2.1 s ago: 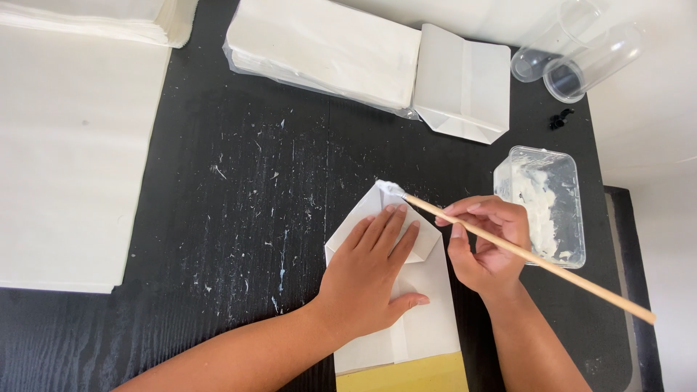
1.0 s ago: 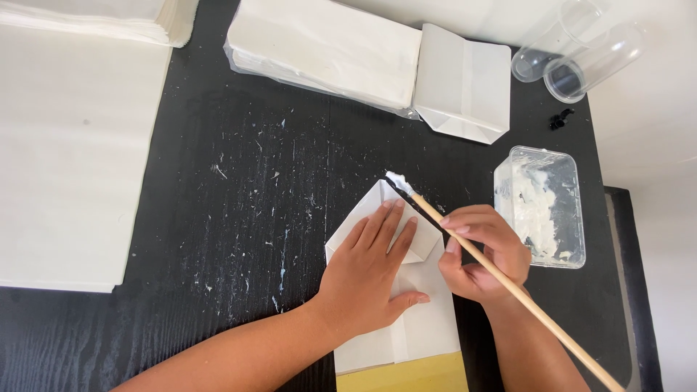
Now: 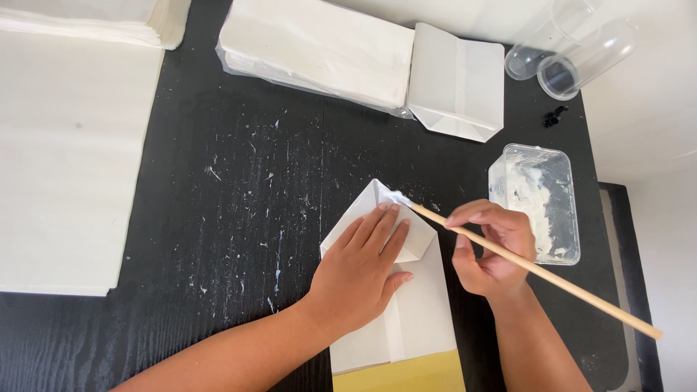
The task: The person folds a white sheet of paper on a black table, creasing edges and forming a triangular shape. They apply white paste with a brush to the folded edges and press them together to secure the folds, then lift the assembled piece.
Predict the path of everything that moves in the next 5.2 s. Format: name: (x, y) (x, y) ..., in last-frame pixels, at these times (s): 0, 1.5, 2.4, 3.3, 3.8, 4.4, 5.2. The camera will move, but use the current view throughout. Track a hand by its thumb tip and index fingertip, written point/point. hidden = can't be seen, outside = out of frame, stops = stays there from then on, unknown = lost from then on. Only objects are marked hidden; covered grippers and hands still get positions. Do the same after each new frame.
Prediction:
wooden paste brush: (525, 264) (529, 234) (535, 227) (529, 201) (548, 213) (561, 244) (564, 254)
folded white paper bag: (387, 280) (343, 272) stops
yellow and brown cardboard template: (399, 375) (305, 368) stops
left hand: (411, 274)/(405, 224) (391, 295)/(398, 237) stops
right hand: (464, 233)/(477, 220) (473, 210)/(489, 199) (478, 207)/(493, 195) (494, 183)/(496, 175) (496, 192)/(501, 182) (487, 213)/(498, 198) (487, 224)/(497, 207)

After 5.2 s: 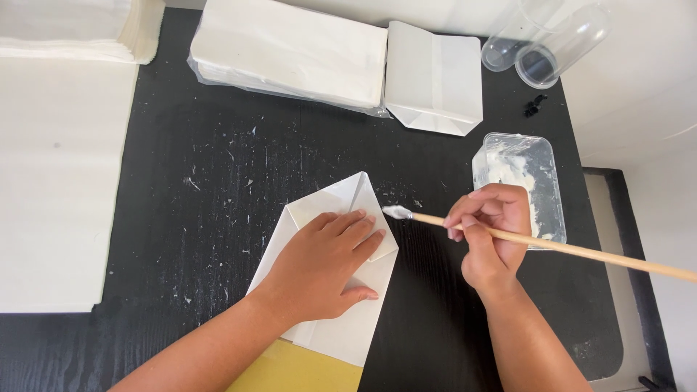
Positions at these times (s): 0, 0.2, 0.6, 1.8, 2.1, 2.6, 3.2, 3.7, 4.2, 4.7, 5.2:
wooden paste brush: (542, 243) (504, 237) (527, 254) (511, 257) (503, 257) (541, 271) (625, 146) (550, 150) (549, 143) stops
folded white paper bag: (326, 273) (326, 273) (326, 273) (326, 273) (326, 273) (326, 273) (326, 273) (326, 273) (329, 267) (366, 262) (365, 265)
yellow and brown cardboard template: (296, 372) (296, 372) (296, 372) (296, 372) (296, 372) (296, 372) hidden hidden (296, 354) (420, 352) (417, 351)
right hand: (467, 217)/(474, 200) (446, 207)/(454, 191) (455, 221)/(469, 198) (446, 230)/(450, 214) (440, 234)/(441, 217) (469, 241)/(464, 226) (595, 161)/(608, 147) (553, 158)/(561, 152) (364, 277)/(384, 209) (371, 247)/(365, 219) (370, 241)/(359, 223)

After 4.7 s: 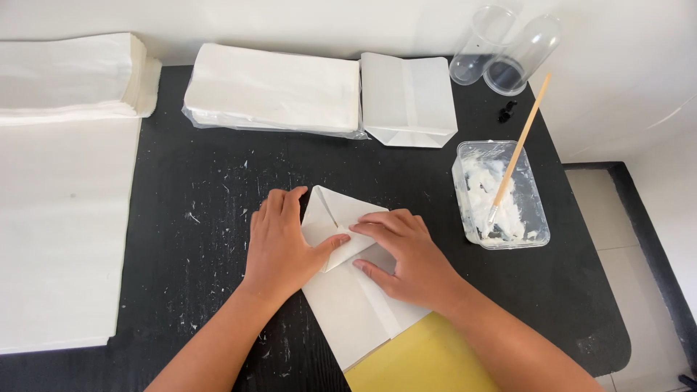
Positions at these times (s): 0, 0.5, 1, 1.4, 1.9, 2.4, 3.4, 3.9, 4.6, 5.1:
yellow and brown cardboard template: (416, 359) (412, 359) (412, 359) (411, 361) (411, 362) (368, 372) (364, 376) stops
left hand: (343, 237)/(306, 193) (338, 233)/(321, 202) (333, 243)/(334, 199) (335, 245)/(341, 218) (346, 274)/(345, 244) (339, 254)/(348, 240) (334, 254)/(333, 234) (334, 256)/(336, 226) (336, 256)/(340, 230) (334, 256)/(336, 238)

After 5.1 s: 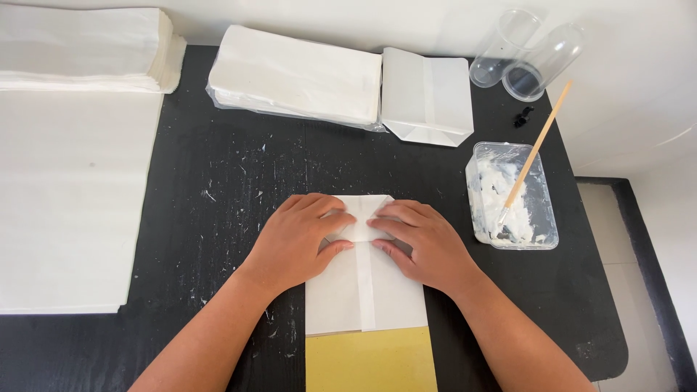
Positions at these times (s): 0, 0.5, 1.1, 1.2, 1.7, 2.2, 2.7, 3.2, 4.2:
folded white paper bag: (364, 264) (365, 263) (365, 265) (364, 264) (364, 263) (363, 264) (364, 264) (363, 263) (341, 241)
left hand: (347, 243)/(350, 226) (350, 243)/(354, 223) (351, 242)/(357, 227) (350, 242)/(353, 227) (346, 243)/(348, 214) (349, 243)/(354, 217) (345, 242)/(343, 209) (347, 242)/(353, 225) (315, 225)/(321, 205)
right hand: (377, 242)/(371, 227) (377, 243)/(370, 220) (377, 243)/(373, 218) (376, 243)/(370, 220) (378, 241)/(370, 222) (379, 243)/(363, 230) (383, 243)/(382, 213) (379, 243)/(372, 225) (347, 223)/(344, 204)

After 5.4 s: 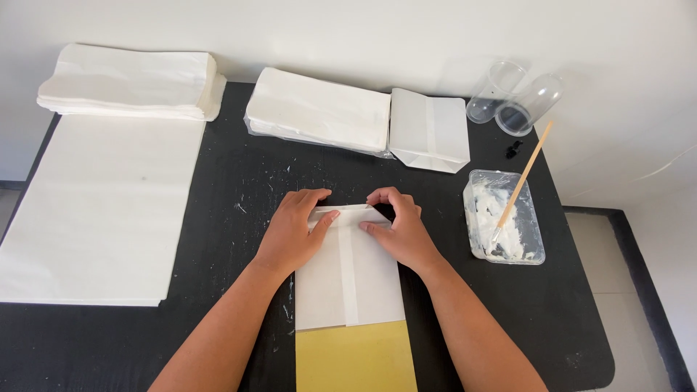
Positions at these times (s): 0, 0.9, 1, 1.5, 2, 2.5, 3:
folded white paper bag: (347, 265) (427, 192) (441, 181) (399, 172) (432, 173) (525, 136) (448, 118)
yellow and brown cardboard template: (355, 359) (283, 229) (297, 181) (256, 175) (229, 173) (192, 135) (238, 149)
left hand: (334, 214)/(329, 195) (239, 171)/(308, 167) (192, 173)/(281, 151) (224, 169)/(226, 165) (195, 165)/(197, 155) (164, 156)/(159, 136) (220, 167)/(215, 142)
right hand: (362, 230)/(369, 205) (500, 182)/(501, 178) (514, 185)/(516, 188) (470, 181)/(463, 186) (500, 181)/(493, 189) (558, 191)/(568, 184) (447, 175)/(463, 151)

